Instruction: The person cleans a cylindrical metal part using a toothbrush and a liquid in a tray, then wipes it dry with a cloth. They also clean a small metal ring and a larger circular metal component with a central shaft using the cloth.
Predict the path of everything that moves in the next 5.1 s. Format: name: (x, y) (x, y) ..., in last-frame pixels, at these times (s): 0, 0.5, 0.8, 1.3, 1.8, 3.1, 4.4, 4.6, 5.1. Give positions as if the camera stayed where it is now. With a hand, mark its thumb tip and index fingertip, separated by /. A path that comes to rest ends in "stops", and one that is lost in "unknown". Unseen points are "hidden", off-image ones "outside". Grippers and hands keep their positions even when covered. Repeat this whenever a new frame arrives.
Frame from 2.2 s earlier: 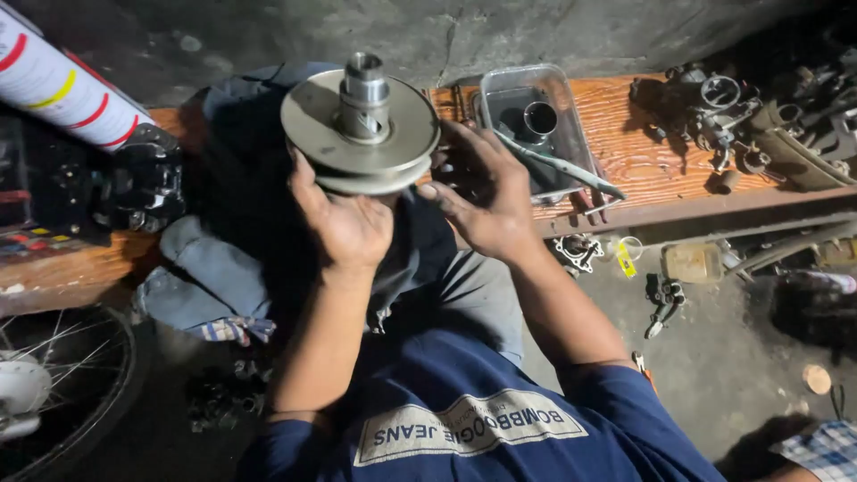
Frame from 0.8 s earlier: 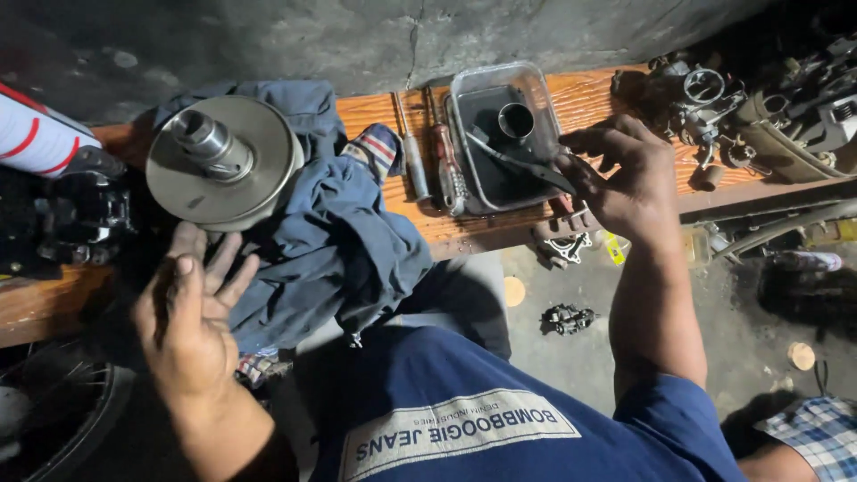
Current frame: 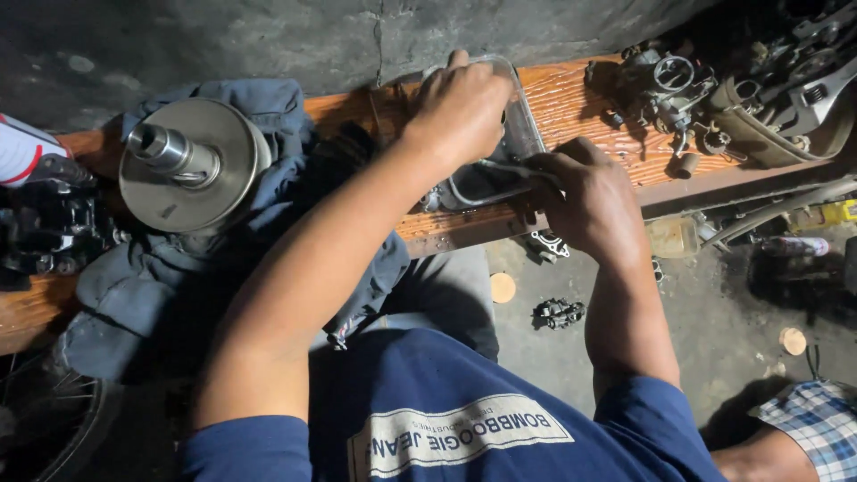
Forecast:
green and white toothbrush: (529, 171) (521, 179) (512, 184) (522, 177) (540, 156) (524, 153) (541, 151) (544, 130) (521, 137)
dark flanged metal sleeve: (471, 114) (487, 105) (485, 104) (485, 104) (482, 76) (456, 75) (465, 77) (478, 77) (485, 74)
left hand: (481, 111)/(499, 100) (470, 117)/(474, 99) (466, 112)/(472, 98) (464, 115)/(476, 100) (479, 104)/(469, 55) (477, 83)/(451, 78) (462, 60)/(468, 73) (474, 72)/(478, 75) (484, 86)/(484, 90)
right hand: (540, 185)/(529, 159) (543, 194)/(539, 171) (533, 199)/(531, 176) (546, 205)/(538, 170) (582, 192)/(571, 174) (544, 193)/(546, 168) (550, 200)/(558, 171) (552, 179)/(562, 150) (524, 196)/(531, 146)

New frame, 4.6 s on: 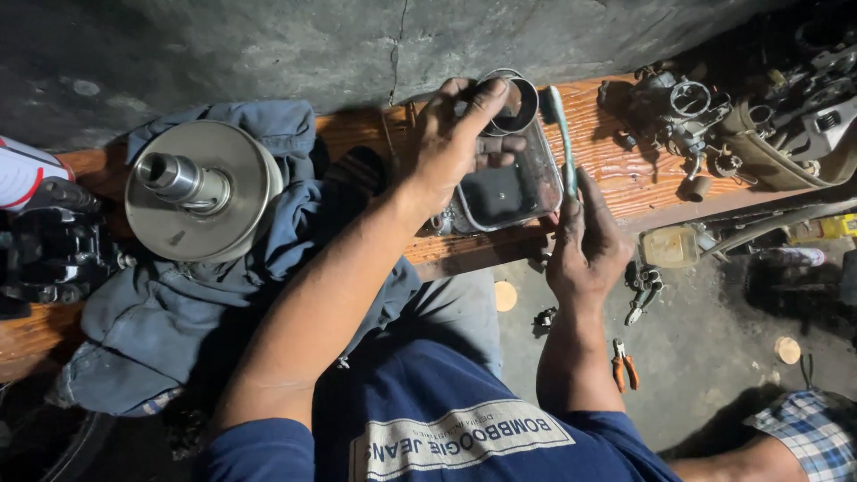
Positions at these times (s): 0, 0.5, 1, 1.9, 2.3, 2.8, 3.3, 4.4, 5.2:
green and white toothbrush: (566, 154) (543, 160) (540, 159) (547, 188) (597, 177) (607, 181) (602, 186) (585, 161) (597, 149)
dark flanged metal sleeve: (506, 103) (517, 103) (509, 89) (520, 108) (522, 102) (520, 105) (522, 135) (514, 147) (516, 144)
left hand: (500, 94)/(502, 94) (510, 110)/(508, 112) (499, 107)/(481, 82) (541, 166)/(520, 63) (536, 165)/(521, 55) (534, 160)/(527, 62) (544, 188)/(540, 89) (510, 169)/(535, 99) (498, 168)/(528, 98)
right hand: (571, 203)/(582, 173) (541, 219)/(552, 169) (540, 230)/(553, 181) (569, 217)/(568, 192) (620, 214)/(629, 189) (632, 214)/(641, 194) (632, 204)/(633, 185) (605, 169)/(607, 152) (614, 160)/(616, 146)

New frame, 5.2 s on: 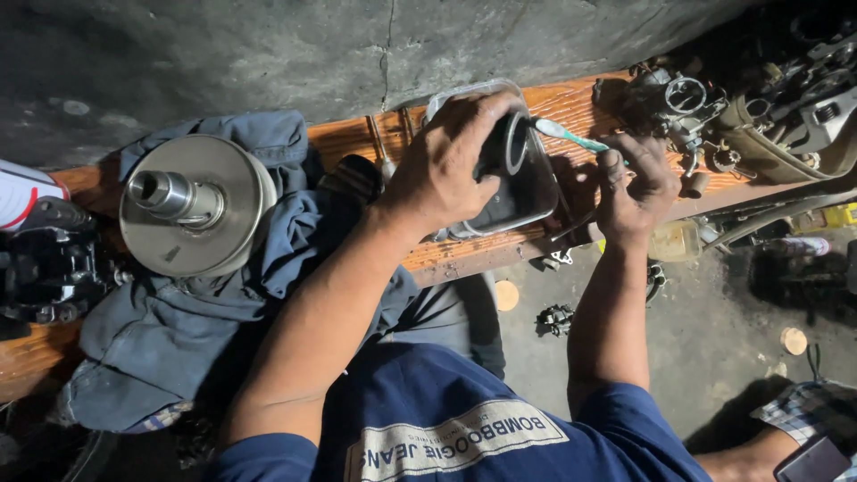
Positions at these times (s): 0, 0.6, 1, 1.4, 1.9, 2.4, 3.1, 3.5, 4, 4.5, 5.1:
green and white toothbrush: (587, 142) (568, 180) (575, 164) (590, 140) (587, 142) (580, 134) (514, 152) (505, 154) (512, 167) (421, 190) (421, 190)
dark flanged metal sleeve: (503, 142) (504, 127) (501, 122) (497, 113) (500, 115) (491, 106) (485, 107) (427, 57) (363, 94) (178, 274) (120, 383)
blue-grey cloth: (230, 289) (230, 289) (230, 289) (230, 289) (230, 289) (230, 289) (230, 289) (230, 289) (230, 289) (245, 291) (148, 342)
left hand: (488, 166)/(513, 95) (484, 162)/(504, 86) (509, 160)/(492, 75) (514, 150)/(484, 67) (497, 135)/(499, 79) (484, 125)/(488, 74) (503, 140)/(465, 56) (460, 89)/(404, 11) (394, 128)/(335, 55) (225, 300)/(129, 255) (164, 381)/(90, 364)
right hand: (604, 153)/(606, 139) (580, 189)/(567, 180) (591, 173)/(579, 163) (603, 159)/(599, 140) (597, 156)/(589, 137) (596, 155)/(595, 139) (530, 171)/(526, 144) (523, 172)/(525, 144) (525, 176)/(535, 146) (308, 318)/(313, 282) (150, 366)/(161, 350)

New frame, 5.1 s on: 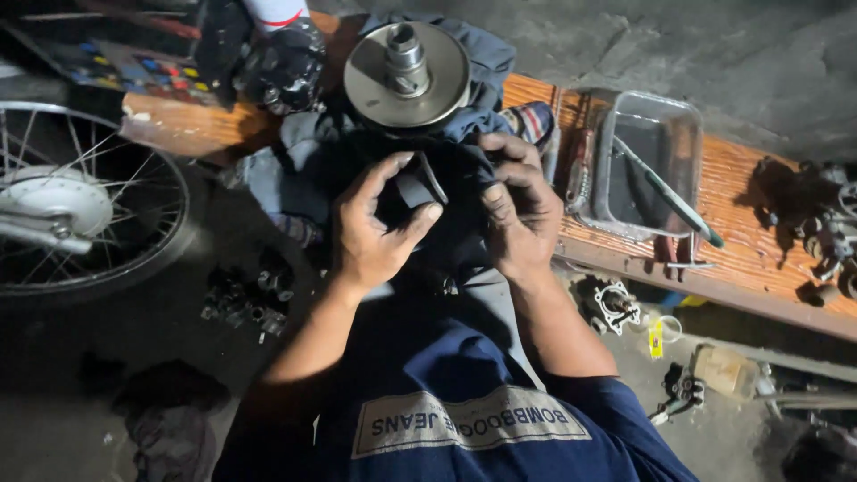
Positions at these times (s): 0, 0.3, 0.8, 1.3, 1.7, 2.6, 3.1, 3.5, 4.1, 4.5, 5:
dark flanged metal sleeve: (416, 186) (407, 176) (405, 169) (433, 130) (436, 143) (457, 177) (430, 143) (465, 167) (458, 157) (452, 167) (457, 152)
blue-grey cloth: (449, 174) (435, 169) (420, 161) (449, 169) (461, 163) (466, 190) (468, 187) (484, 194) (469, 202) (477, 208) (486, 190)
left hand: (440, 207)/(415, 158) (425, 197)/(408, 151) (413, 193)/(405, 163) (434, 141)/(441, 107) (469, 165)/(460, 120) (454, 195)/(456, 155) (446, 172)/(421, 123) (468, 194)/(462, 142) (442, 157)/(452, 146) (424, 156)/(444, 166) (473, 178)/(441, 135)
right hand: (486, 187)/(483, 183) (441, 177)/(441, 165) (421, 194)/(410, 131) (458, 162)/(465, 145) (487, 183)/(480, 179) (463, 158)/(466, 136) (509, 142)/(508, 139) (520, 146)/(512, 138) (484, 193)/(480, 169) (494, 178)/(491, 164) (547, 167)/(539, 152)

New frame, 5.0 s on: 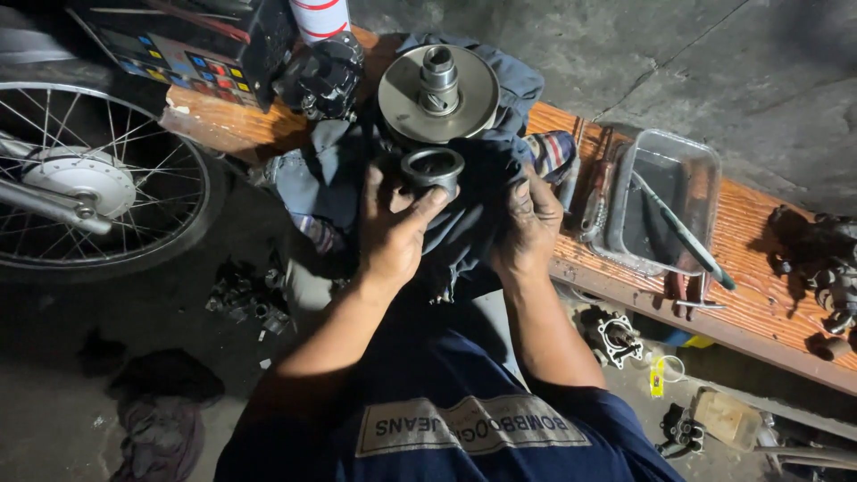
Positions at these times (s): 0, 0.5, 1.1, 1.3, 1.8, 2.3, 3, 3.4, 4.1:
dark flanged metal sleeve: (431, 173) (439, 167) (475, 148) (468, 149) (472, 159) (435, 184) (450, 183) (434, 190) (438, 193)
blue-grey cloth: (462, 208) (459, 202) (451, 184) (447, 189) (450, 207) (457, 200) (462, 201) (458, 192) (464, 196)
left hand: (448, 197)/(415, 157) (462, 187)/(442, 148) (474, 233)/(464, 201) (448, 206)/(458, 202) (448, 194)/(427, 154) (467, 217)/(447, 142) (457, 209)/(453, 162) (455, 211)/(447, 149) (468, 224)/(445, 153)
right hand: (519, 183)/(511, 169) (472, 207)/(474, 172) (506, 158)/(512, 135) (496, 157)/(502, 136) (502, 168)/(498, 150) (468, 201)/(467, 165) (469, 170)/(472, 163) (466, 193)/(470, 166) (465, 201)/(476, 179)

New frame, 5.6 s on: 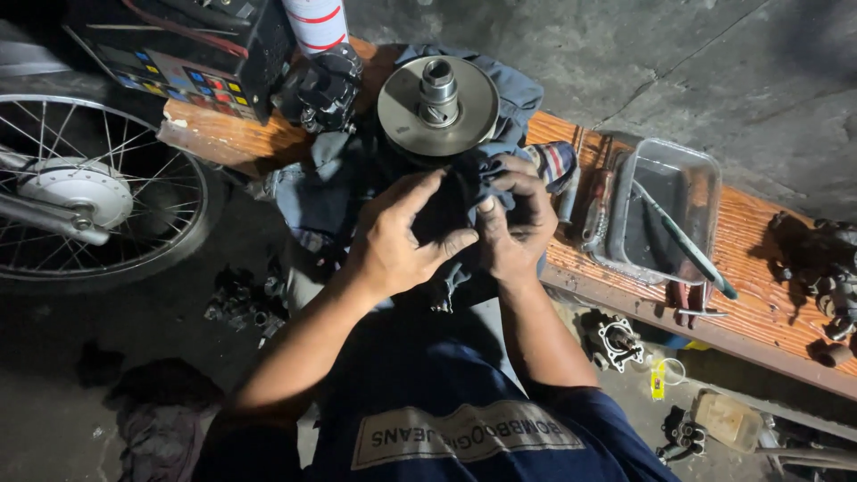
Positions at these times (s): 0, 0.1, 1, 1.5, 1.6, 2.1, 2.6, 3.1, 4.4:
dark flanged metal sleeve: (449, 204) (447, 206) (451, 189) (437, 198) (449, 204) (459, 186) (433, 175) (443, 189) (400, 158)
blue-grey cloth: (469, 194) (469, 195) (477, 215) (461, 216) (466, 211) (473, 218) (459, 217) (459, 226) (450, 211)
left hand: (475, 235)/(449, 172) (478, 237)/(455, 170) (454, 224)/(426, 158) (454, 218)/(455, 160) (458, 217)/(469, 170) (454, 206)/(452, 176) (413, 199)/(410, 163) (436, 191)/(439, 174) (361, 158)/(401, 157)
right hand: (477, 194)/(493, 181) (478, 198)/(489, 188) (539, 165)/(539, 163) (468, 190)/(478, 161) (478, 173)/(483, 158) (517, 160)/(516, 160) (519, 172)/(526, 165) (495, 184)/(500, 168) (507, 166)/(505, 155)

